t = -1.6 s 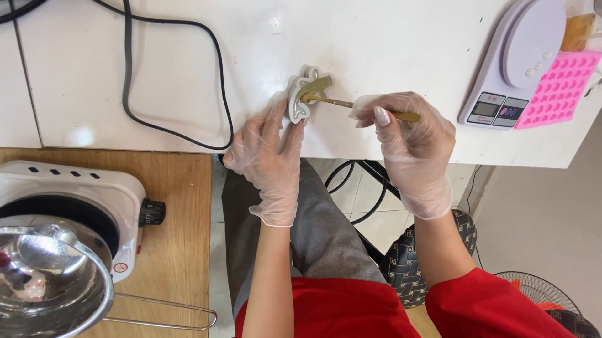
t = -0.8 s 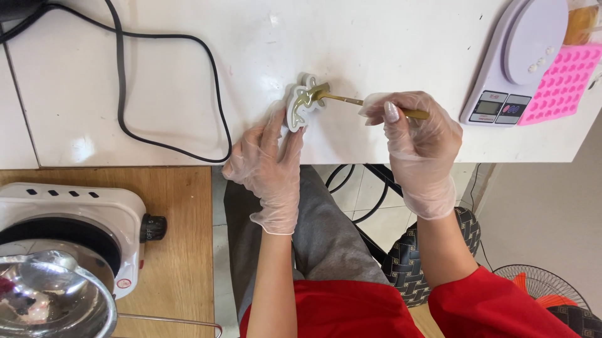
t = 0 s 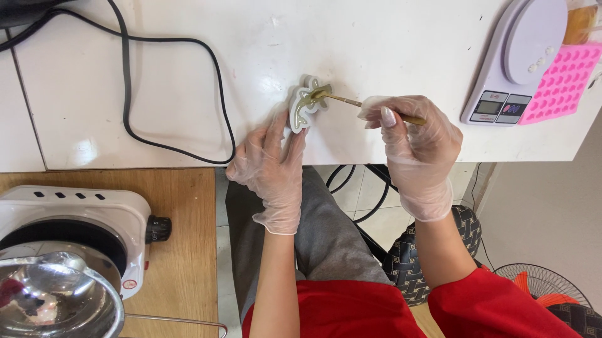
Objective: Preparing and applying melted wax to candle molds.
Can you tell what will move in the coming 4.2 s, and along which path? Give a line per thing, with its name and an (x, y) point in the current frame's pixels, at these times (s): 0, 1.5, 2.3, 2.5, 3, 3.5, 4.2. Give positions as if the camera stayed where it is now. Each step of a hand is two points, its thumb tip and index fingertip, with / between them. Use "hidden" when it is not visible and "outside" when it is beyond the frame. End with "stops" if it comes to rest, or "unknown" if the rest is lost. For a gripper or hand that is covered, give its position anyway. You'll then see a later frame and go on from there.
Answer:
long gold spoon: (365, 105) (371, 96) (387, 99) (385, 98) (380, 101) (392, 112) (386, 125)
left hand: (304, 126)/(284, 110) (310, 124)/(290, 113) (311, 126)/(293, 118) stops
right hand: (375, 113)/(380, 109) (412, 81)/(396, 97) (441, 88)/(417, 101) (434, 87)/(412, 101) (427, 89)/(406, 103) (446, 102)/(421, 113) (430, 114)/(408, 125)

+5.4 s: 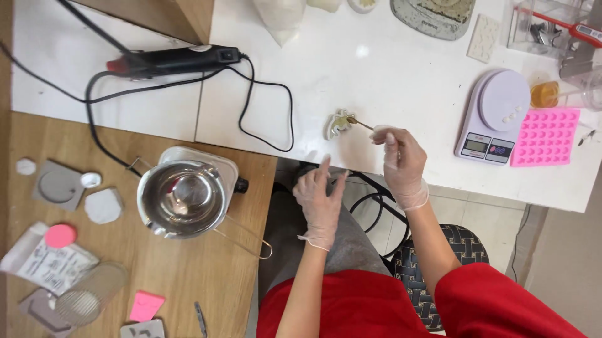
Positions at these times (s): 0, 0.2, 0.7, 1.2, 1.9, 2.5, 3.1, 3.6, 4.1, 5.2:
white lizard-shaped silicone mold: (339, 123) (339, 123) (339, 123) (339, 123) (339, 123) (311, 159) (309, 150) (312, 147) (307, 133) (293, 67)
long gold spoon: (371, 129) (335, 120) (180, 144) (125, 166) (120, 222) stops
left hand: (346, 176)/(332, 158) (356, 194)/(348, 168) (302, 217)/(298, 198) (276, 219)/(275, 198) (304, 199)/(296, 175) (303, 179)/(288, 157) (299, 170)/(291, 160) (300, 172)/(294, 155) (295, 160)/(289, 143) (279, 97)/(276, 82)
right hand: (389, 129)/(377, 133) (374, 108)/(358, 110) (222, 118)/(219, 115) (181, 141)/(175, 132) (307, 126)/(303, 102) (319, 167)/(314, 137) (318, 155)/(314, 139) (319, 155)/(316, 142) (317, 144)/(316, 131) (303, 92)/(305, 75)

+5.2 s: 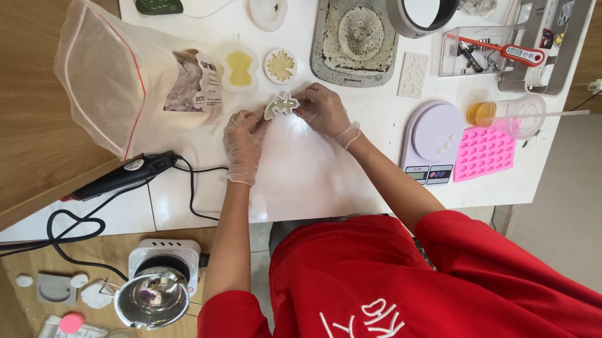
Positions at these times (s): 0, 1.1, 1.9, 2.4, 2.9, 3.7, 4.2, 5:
white lizard-shaped silicone mold: (281, 105) (284, 101) (285, 83) stops
left hand: (273, 122)/(267, 109) (273, 115)/(270, 103) (274, 136)/(265, 125) (277, 121)/(270, 127) (285, 126)/(274, 123) (283, 124)/(273, 123) (280, 121)/(272, 123) (288, 124)/(276, 123)
right hand: (294, 112)/(293, 98) (295, 111)/(297, 96) (320, 117)/(324, 103) (260, 97)/(276, 83) (241, 90)/(259, 73) (246, 80)/(260, 69) (306, 28)/(293, 45) (255, 96)/(273, 83)

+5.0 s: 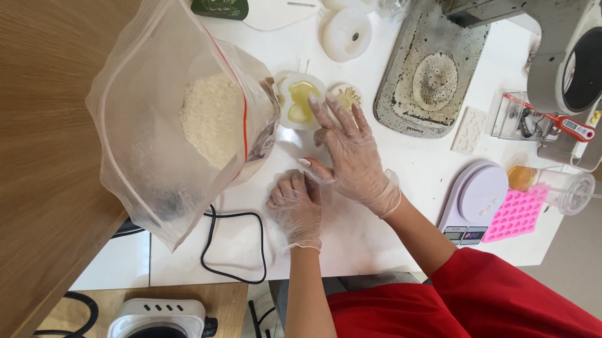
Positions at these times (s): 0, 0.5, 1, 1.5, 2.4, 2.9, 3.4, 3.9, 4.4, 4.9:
long gold spoon: outside outside outside outside outside outside outside (126, 310) (126, 310) outside
steel melting pot with wire handle: outside outside outside outside (109, 334) outside outside outside outside outside
left hand: (312, 178)/(299, 177) (314, 187)/(299, 179) (308, 172)/(302, 176) (327, 172)/(322, 172) (185, 315)/(200, 308) outside outside outside outside outside
right hand: (299, 159)/(320, 145) (294, 174)/(315, 153) (404, 98)/(392, 123) (420, 180)/(413, 215) outside (172, 327)/(174, 319) (180, 312)/(180, 301) (200, 330)/(201, 318) outside outside/(154, 334)

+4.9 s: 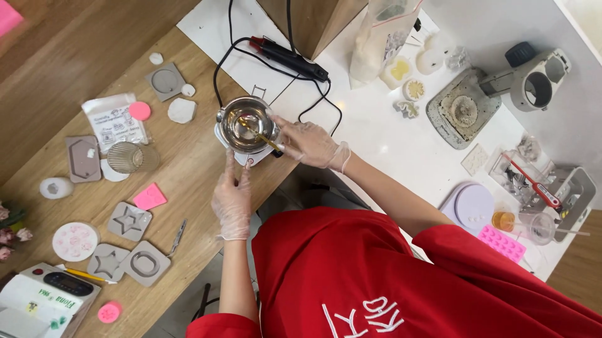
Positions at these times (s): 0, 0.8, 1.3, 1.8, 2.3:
long gold spoon: (261, 135) (280, 150) (280, 150) (280, 150) hidden
steel melting pot with wire handle: (247, 125) (248, 127) (284, 140) (284, 140) hidden
left hand: (248, 170)/(232, 148) (254, 170)/(229, 150) (288, 175)/(282, 159) (388, 183)/(385, 160) (391, 194)/(390, 171)
right hand: (279, 143)/(284, 138) (390, 116)/(368, 138) (432, 141)/(411, 138) (481, 188)/(457, 171) (490, 149)/(479, 136)

